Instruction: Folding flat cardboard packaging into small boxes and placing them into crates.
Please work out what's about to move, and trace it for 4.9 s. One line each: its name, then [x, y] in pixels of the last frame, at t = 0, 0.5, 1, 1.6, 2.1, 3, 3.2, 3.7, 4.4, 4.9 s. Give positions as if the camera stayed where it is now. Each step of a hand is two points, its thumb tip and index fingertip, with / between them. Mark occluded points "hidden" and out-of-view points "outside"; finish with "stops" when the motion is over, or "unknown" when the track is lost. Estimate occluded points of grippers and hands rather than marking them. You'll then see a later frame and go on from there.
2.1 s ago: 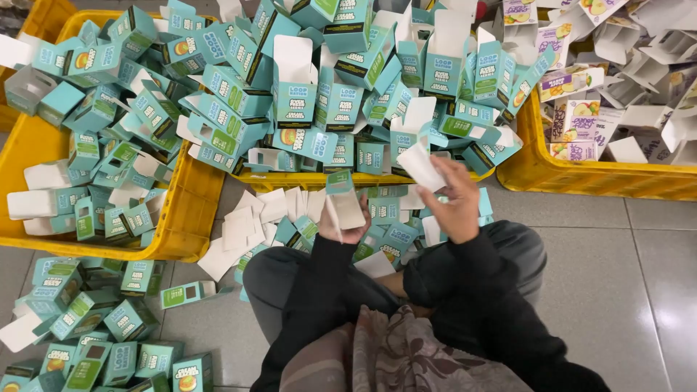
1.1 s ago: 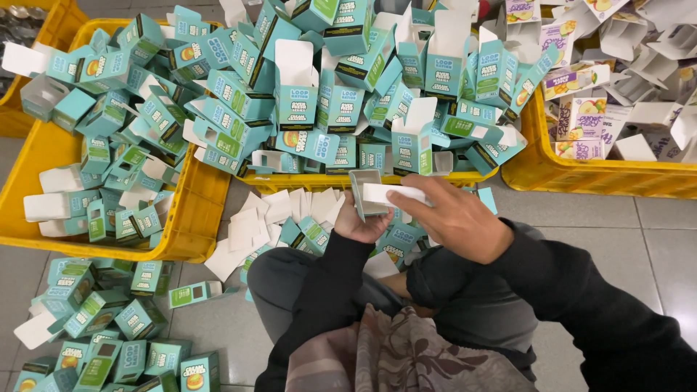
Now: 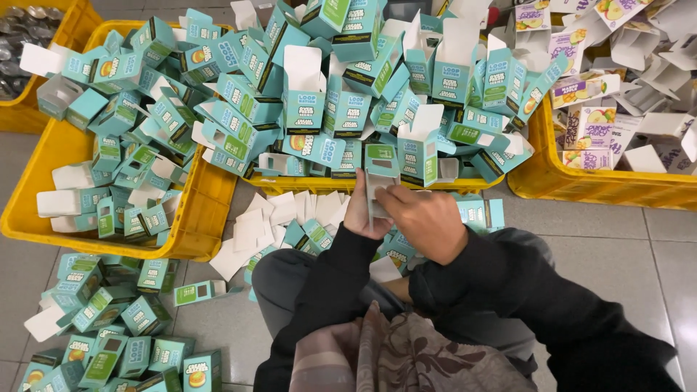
teal carton with open white flap: [380, 183] [379, 191] [388, 217] [179, 178] [108, 162] [349, 181] [320, 186] [319, 183] [372, 216] [353, 192]
teal carton with open white flap: [418, 151] [418, 151] [418, 151] [418, 151] [415, 154] [395, 161] stops
flat white cardboard insert: hidden hidden hidden [347, 217] [347, 217] [350, 216] [351, 216] [359, 218] [362, 234] [365, 249]
left hand: [354, 169]/[389, 177] [352, 166]/[384, 173] [390, 223]/[382, 194] [211, 193]/[171, 179] [129, 165]/[90, 173] [371, 209]/[343, 184] [346, 195]/[309, 179] [350, 202]/[321, 183] [372, 247]/[368, 209] [364, 213]/[348, 190]
right hand: [397, 197]/[383, 196] [380, 231]/[387, 195] [395, 222]/[400, 223] [426, 264]/[424, 244] [424, 182]/[442, 156] [400, 213]/[401, 192] [352, 225]/[360, 204] [365, 205]/[363, 197] [408, 197]/[407, 170] [387, 229]/[385, 210]

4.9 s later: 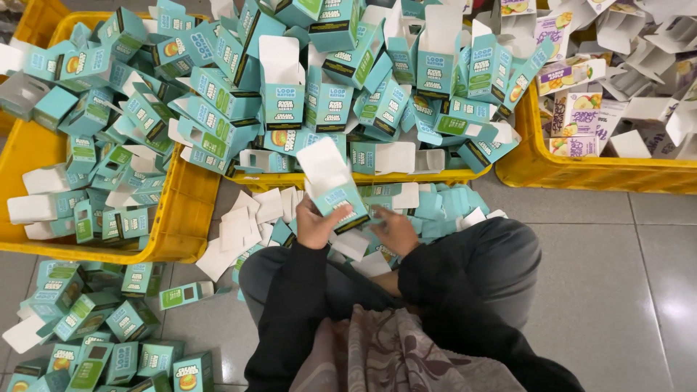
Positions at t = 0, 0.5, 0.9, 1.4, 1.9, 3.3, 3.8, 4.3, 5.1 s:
teal carton with open white flap: [335, 194] [455, 132] [473, 94] [452, 98] [443, 108] stops
teal Cream Crackers carton: [387, 197] [387, 197] [375, 209] [374, 206] [387, 201] [375, 214] [372, 213] [400, 198] [392, 191]
left hand: [349, 212]/[332, 189] [361, 204]/[341, 182] [351, 221]/[334, 202] [355, 221]/[333, 203] [362, 223]/[364, 195] [416, 260]/[376, 191] [350, 199]/[388, 196] [347, 194]/[386, 211] [394, 216]/[370, 174]
right hand: [374, 227]/[371, 207] [429, 163]/[452, 133] [469, 98]/[517, 104] [431, 109]/[485, 108] [473, 113]/[530, 110] [397, 254]/[391, 221] [428, 225]/[413, 192] [404, 225]/[416, 177] [415, 207]/[412, 176]

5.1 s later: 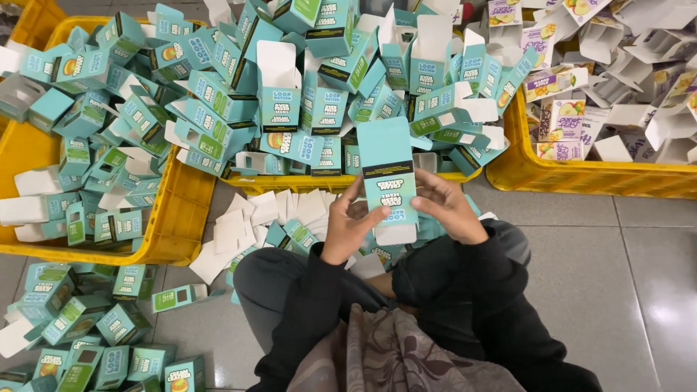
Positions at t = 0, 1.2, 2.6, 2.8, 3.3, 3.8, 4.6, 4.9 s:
teal Cream Crackers carton: [389, 185] [397, 204] [383, 212] [385, 216] [392, 219] [396, 222] [417, 235] [456, 161]
left hand: [391, 212]/[368, 171] [397, 207]/[353, 160] [414, 236]/[358, 172] [403, 235]/[358, 171] [408, 240]/[367, 177] [406, 242]/[372, 181] [412, 263]/[401, 196] [422, 253]/[360, 188]
right hand: [412, 203]/[409, 173] [422, 191]/[429, 150] [400, 194]/[407, 182] [402, 197]/[405, 188] [400, 189]/[396, 183] [397, 214]/[392, 186] [420, 233]/[415, 195] [469, 193]/[469, 162]

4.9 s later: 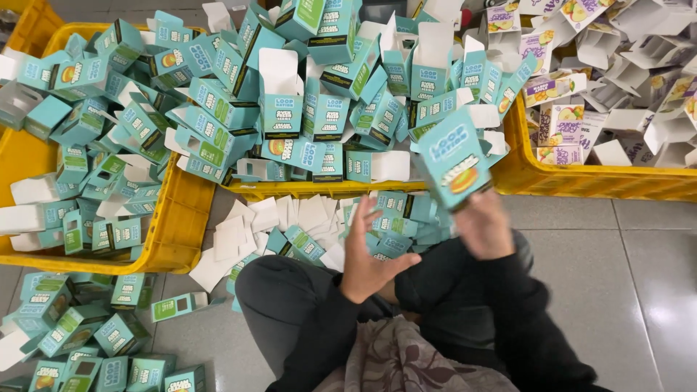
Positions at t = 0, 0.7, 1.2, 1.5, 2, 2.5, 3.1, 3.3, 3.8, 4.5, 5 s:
teal Cream Crackers carton: [455, 163] [406, 191] [413, 59] [402, 69] [399, 79] [403, 64] [397, 67] stops
teal Cream Crackers carton: hidden hidden [380, 203] [380, 203] [380, 203] [380, 203] [380, 203] [375, 203] [373, 217] [352, 191] [360, 200]
left hand: [423, 257]/[360, 192] [378, 246]/[349, 197] [360, 229]/[339, 205] [360, 230]/[340, 207] [361, 231]/[341, 209] [361, 230]/[341, 208] [362, 232]/[343, 209] [360, 233]/[340, 210] [359, 233]/[340, 209] [404, 229]/[347, 181] [355, 200]/[354, 187]
right hand: [469, 196]/[469, 165] [409, 205]/[419, 175] [419, 65]/[438, 41] [415, 65]/[439, 12] [409, 76]/[426, 32] [421, 62]/[430, 44] [380, 206]/[374, 201] [384, 218]/[388, 188] [400, 234]/[392, 198] [382, 254]/[381, 214] [415, 209]/[400, 191]

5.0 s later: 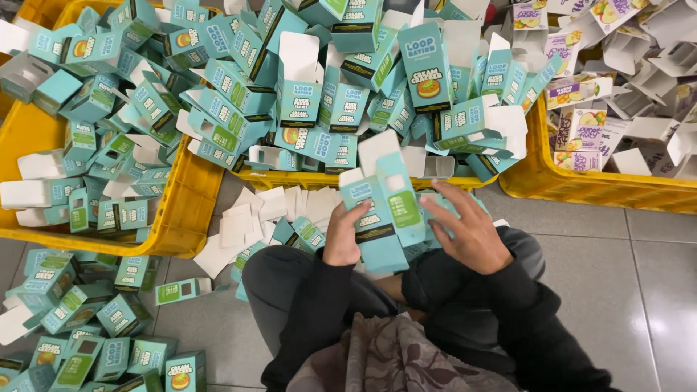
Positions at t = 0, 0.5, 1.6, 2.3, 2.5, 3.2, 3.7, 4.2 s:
teal Cream Crackers carton: [383, 207] [410, 208] [407, 246] [404, 233] [409, 235] [414, 241] [427, 250] [425, 245]
left hand: [369, 203]/[368, 189] [414, 244]/[375, 176] [402, 231]/[383, 195] [416, 252]/[367, 194] [420, 258]/[363, 199] [423, 262]/[365, 201] [440, 274]/[390, 204] [434, 272]/[389, 193]
right hand: [433, 216]/[420, 198] [409, 220]/[420, 189] [412, 214]/[423, 213] [417, 206]/[415, 202] [418, 206]/[410, 196] [400, 228]/[397, 205] [419, 238]/[413, 219] [414, 237]/[407, 210]

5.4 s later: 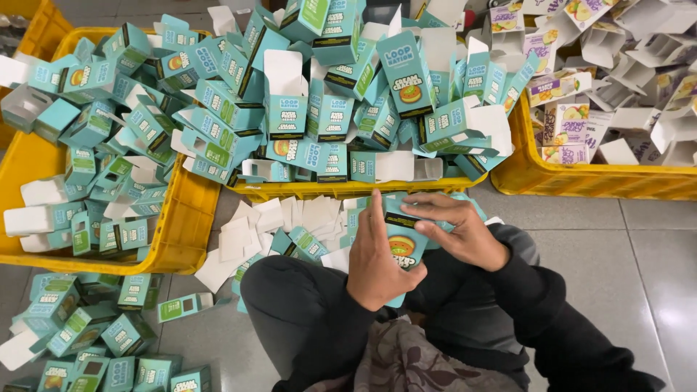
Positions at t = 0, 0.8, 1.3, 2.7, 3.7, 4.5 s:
teal Cream Crackers carton: [402, 233] [384, 204] [532, 53] [477, 65] stops
teal carton with green side panel: hidden [415, 208] [415, 208] [375, 217] [372, 198] [371, 216]
left hand: [418, 263]/[377, 190] [378, 224]/[374, 197] [349, 213]/[339, 199] [344, 210]/[342, 220] [361, 213]/[360, 188] [379, 214]/[350, 193]
right hand: [418, 224]/[402, 207] [444, 218]/[418, 204] [512, 78]/[544, 55] [401, 225]/[404, 210] [374, 237]/[401, 194] [414, 228]/[422, 178]

